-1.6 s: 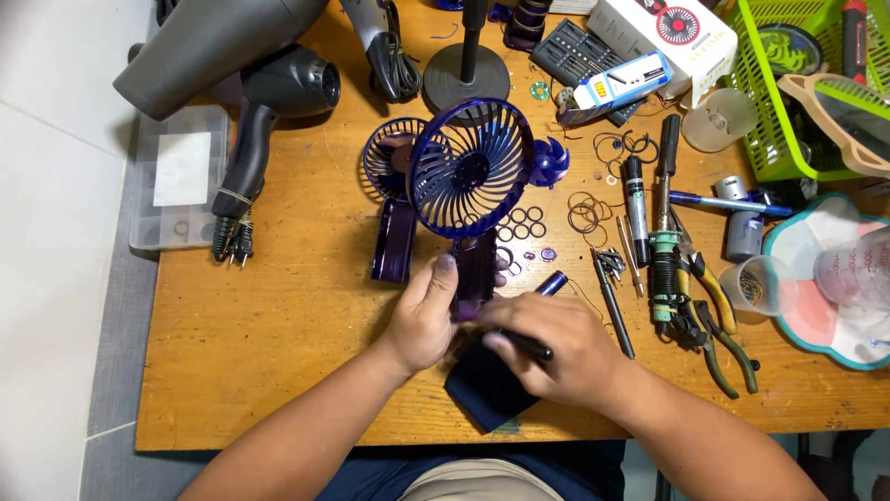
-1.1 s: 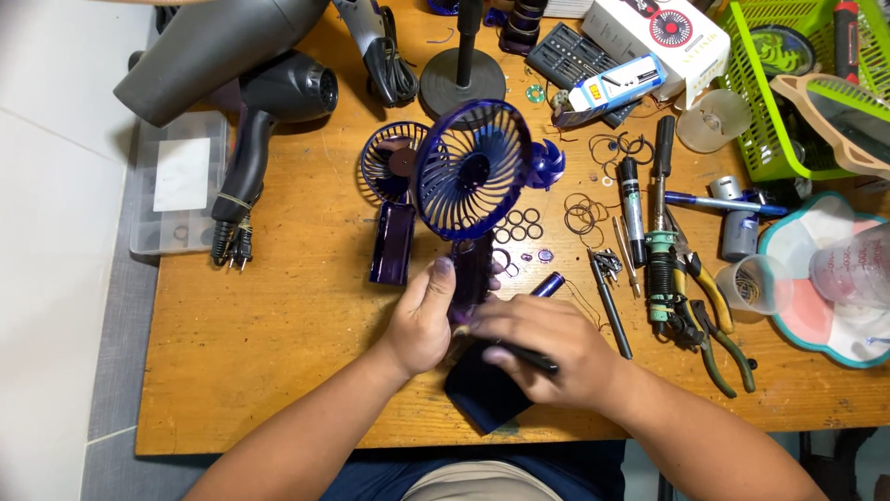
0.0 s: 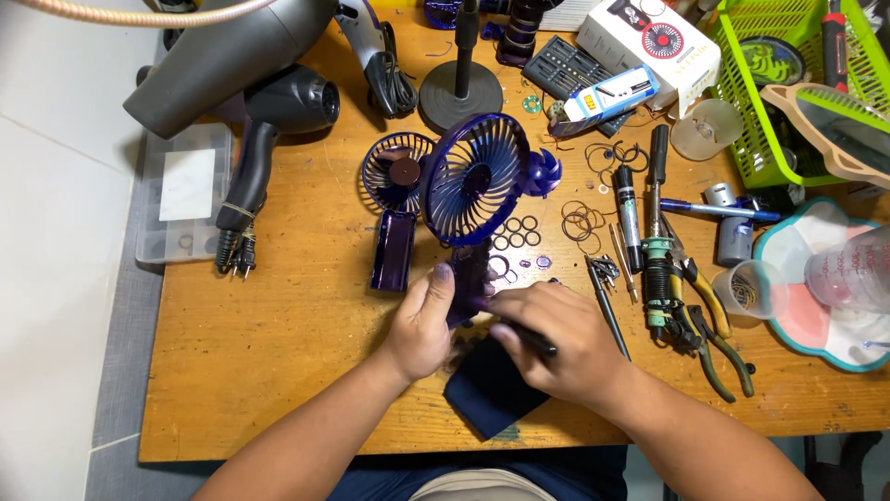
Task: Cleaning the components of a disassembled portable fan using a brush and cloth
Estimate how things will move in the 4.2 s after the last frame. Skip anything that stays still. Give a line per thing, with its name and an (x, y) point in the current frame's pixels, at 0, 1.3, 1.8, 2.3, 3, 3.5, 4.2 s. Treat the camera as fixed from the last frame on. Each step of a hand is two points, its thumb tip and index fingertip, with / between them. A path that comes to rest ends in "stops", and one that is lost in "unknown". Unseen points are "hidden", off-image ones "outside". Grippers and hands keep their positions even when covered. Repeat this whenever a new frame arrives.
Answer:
purple fan housing half with spiral grille and handle: (476, 185) (426, 250) (456, 264) (438, 233) (409, 196) (409, 180) (433, 184)
black-handled brush with purple bristles: (523, 334) (545, 287) (528, 292) (544, 303) (528, 318) (542, 329) (530, 330)
left hand: (447, 254)/(490, 276) (481, 288)/(478, 231) (483, 294)/(474, 241) (485, 303)/(491, 261) (448, 267)/(461, 245) (437, 262)/(461, 247) (451, 274)/(476, 264)
right hand: (494, 332)/(485, 316) (522, 283)/(519, 279) (506, 292)/(506, 282) (515, 306)/(507, 292) (500, 317)/(498, 299) (521, 338)/(504, 316) (505, 329)/(502, 308)

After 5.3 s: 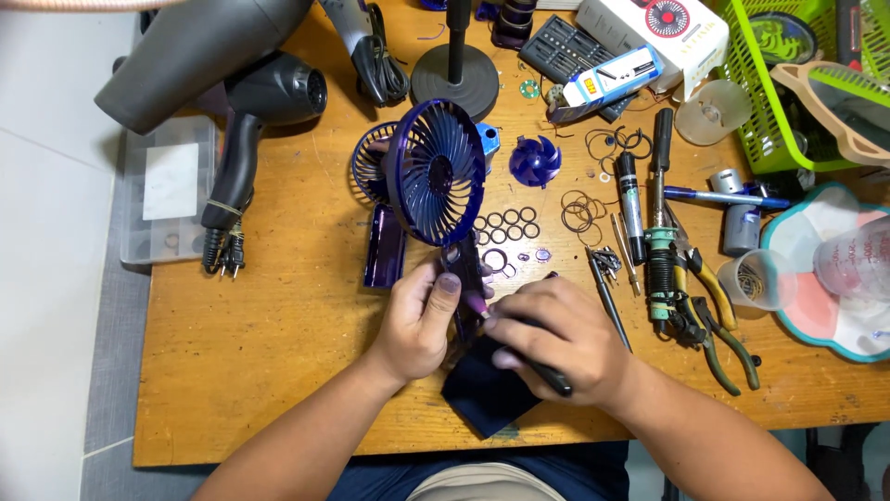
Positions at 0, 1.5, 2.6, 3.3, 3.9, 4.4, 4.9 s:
purple fan housing half with spiral grille and handle: (441, 180) (439, 180) (445, 184) (446, 184) (449, 198) (452, 198) (448, 193)
black-handled brush with purple bristles: (526, 356) (535, 344) (538, 332) (536, 330) (536, 319) (546, 329) (545, 307)
left hand: (452, 268)/(475, 291) (450, 274)/(479, 261) (460, 271)/(491, 271) (457, 270)/(487, 279) (473, 290)/(484, 247) (469, 288)/(481, 243) (468, 281)/(480, 235)
right hand: (498, 358)/(485, 329) (505, 346)/(494, 317) (509, 335)/(499, 307) (511, 334)/(505, 310) (511, 316)/(506, 292) (520, 334)/(508, 305) (522, 307)/(515, 281)

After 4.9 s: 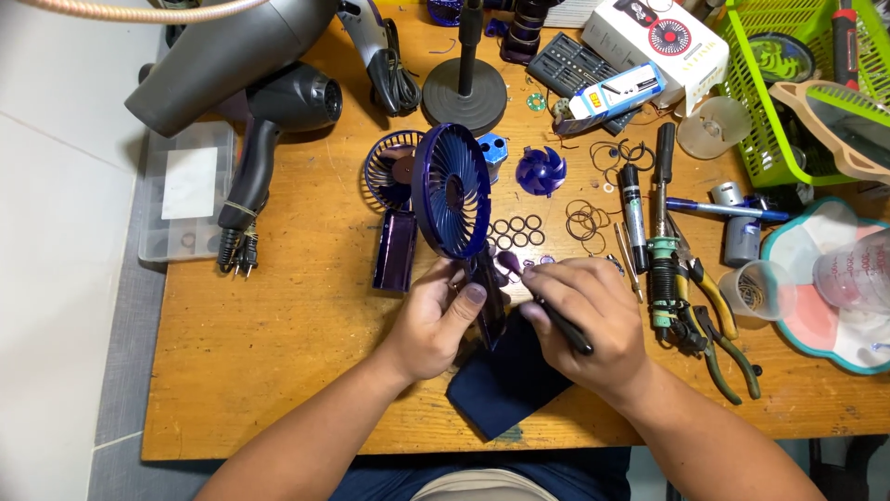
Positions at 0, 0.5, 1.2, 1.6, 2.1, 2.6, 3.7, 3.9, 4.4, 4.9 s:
black-handled brush with purple bristles: (549, 309) (547, 323) (546, 321) (550, 321) (546, 327) (554, 313) (547, 337) (560, 313) (550, 310) (553, 332)
left hand: (475, 284)/(486, 240) (480, 291)/(489, 243) (478, 289)/(490, 241) (480, 293)/(489, 244) (482, 298)/(488, 248) (490, 299)/(496, 246) (493, 305)/(509, 272) (492, 290)/(513, 264) (495, 295)/(506, 256) (493, 303)/(510, 265)
right hand: (526, 309)/(521, 284) (523, 323)/(512, 295) (522, 324)/(512, 295) (527, 324)/(516, 292) (523, 329)/(511, 297) (535, 323)/(527, 289) (516, 339)/(507, 310) (539, 317)/(527, 287) (529, 313)/(523, 285) (528, 337)/(515, 307)

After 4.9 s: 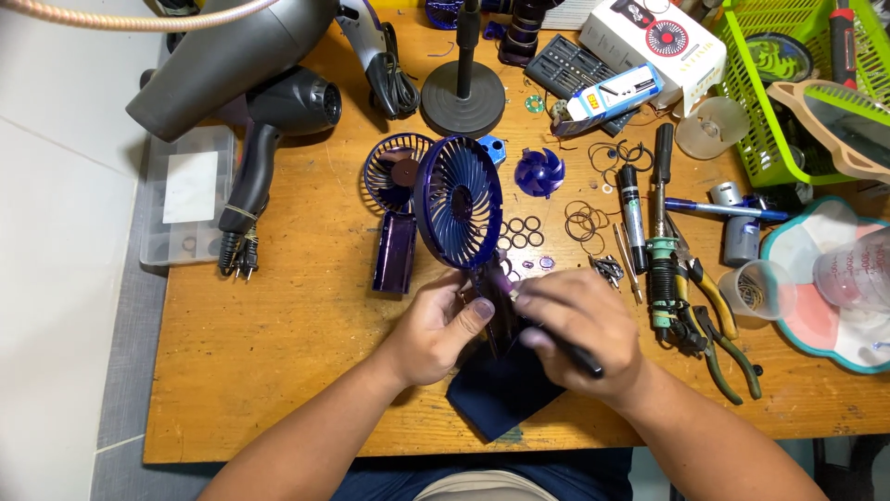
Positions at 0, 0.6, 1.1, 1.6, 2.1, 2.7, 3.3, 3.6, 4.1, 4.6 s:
purple fan housing half with spiral grille and handle: (462, 209) (463, 207) (468, 209) (476, 214) (471, 206) (466, 208) (457, 200) (453, 197) (444, 199) (446, 196)
black-handled brush with purple bristles: (551, 333) (560, 328) (553, 303) (544, 334) (556, 322) (558, 303) (566, 297) (566, 318) (559, 301) (546, 331)
left hand: (491, 304)/(508, 266) (489, 297)/(510, 259) (498, 300)/(511, 253) (495, 308)/(506, 258) (489, 297)/(506, 257) (491, 296)/(505, 254) (479, 297)/(495, 269) (477, 292)/(493, 255) (479, 295)/(482, 240) (477, 294)/(479, 241)
right hand: (526, 338)/(514, 308) (537, 332)/(523, 306) (534, 305)/(529, 278) (515, 331)/(504, 306) (533, 326)/(523, 299) (543, 310)/(535, 280) (547, 296)/(542, 273) (545, 324)/(536, 302) (539, 304)/(533, 282) (526, 341)/(515, 315)

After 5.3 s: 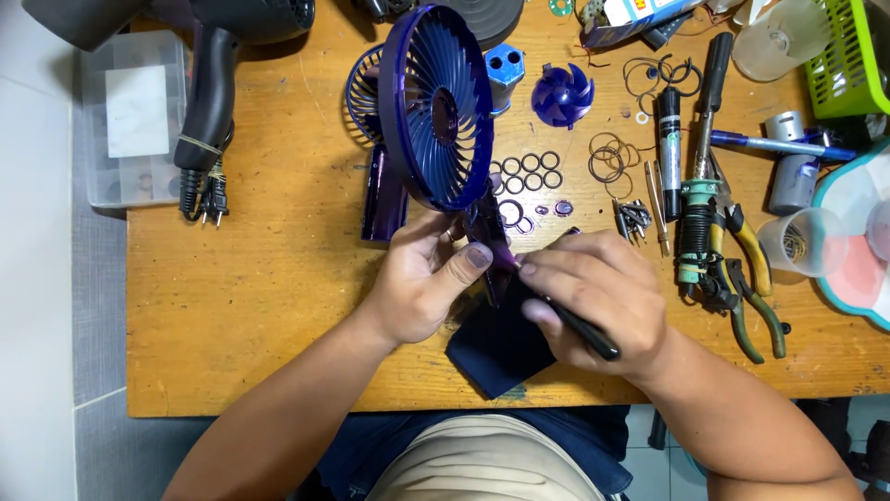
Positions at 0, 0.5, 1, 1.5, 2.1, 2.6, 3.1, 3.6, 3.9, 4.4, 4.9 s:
purple fan housing half with spiral grille and handle: (444, 122) (427, 114) (416, 105) (422, 110) (427, 215) (439, 277) (463, 315) (472, 334) (485, 347) (458, 359) (433, 351)
black-handled brush with purple bristles: (559, 309) (568, 301) (581, 268) (552, 296) (582, 262) (585, 240) (566, 253) (582, 254) (572, 261) (604, 236) (606, 225)
left hand: (487, 250)/(489, 187) (482, 241)/(488, 181) (469, 228)/(484, 192) (473, 237)/(485, 186) (511, 263)/(497, 184) (496, 289)/(498, 207) (511, 290)/(511, 225) (512, 282)/(505, 231) (511, 290)/(515, 241) (510, 278)/(503, 243) (509, 284)/(504, 245)
right hand: (530, 307)/(520, 279) (545, 308)/(531, 276) (557, 266)/(548, 240) (531, 289)/(526, 269) (558, 254)/(553, 239) (562, 229)/(562, 217) (533, 252)/(536, 232) (556, 248)/(553, 228) (539, 258)/(539, 235) (581, 226)/(575, 210) (583, 218)/(576, 211)

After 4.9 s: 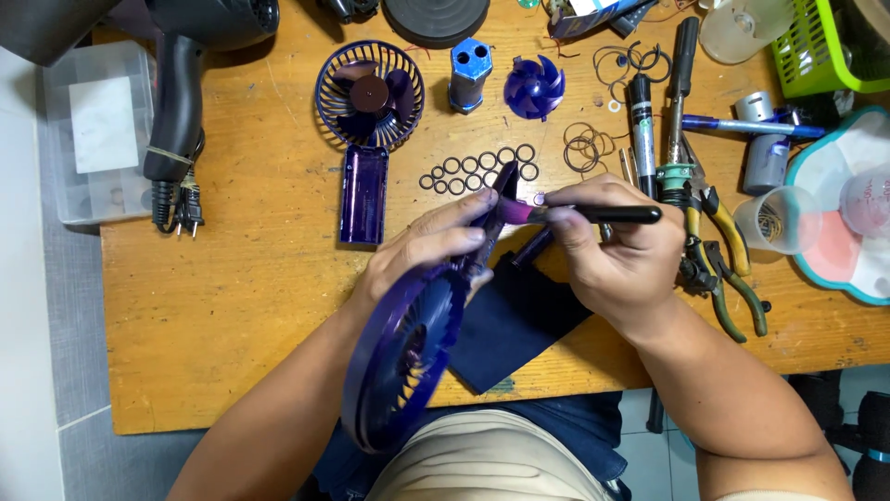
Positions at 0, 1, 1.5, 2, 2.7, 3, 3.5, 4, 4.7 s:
purple fan housing half with spiral grille and handle: (413, 348) (357, 286) (374, 292) (358, 277) (355, 268) (374, 253) (352, 255) (381, 256) (382, 266)
black-handled brush with purple bristles: (580, 213) (573, 233) (575, 242) (557, 252) (552, 259) (560, 264) (580, 250) (568, 255) (573, 262)
left hand: (488, 277)/(478, 238) (492, 262)/(466, 189) (477, 259)/(466, 213) (470, 255)/(465, 181) (465, 250)/(468, 171) (467, 248)/(470, 173) (465, 238)/(466, 162) (452, 229)/(454, 154) (398, 247)/(400, 205)
right hand: (556, 207)/(550, 200) (552, 245)/(547, 218) (561, 253)/(545, 245) (541, 261)/(519, 244) (531, 265)/(520, 244) (541, 273)/(523, 264) (563, 263)/(549, 237) (554, 264)/(535, 253) (562, 274)/(546, 259)

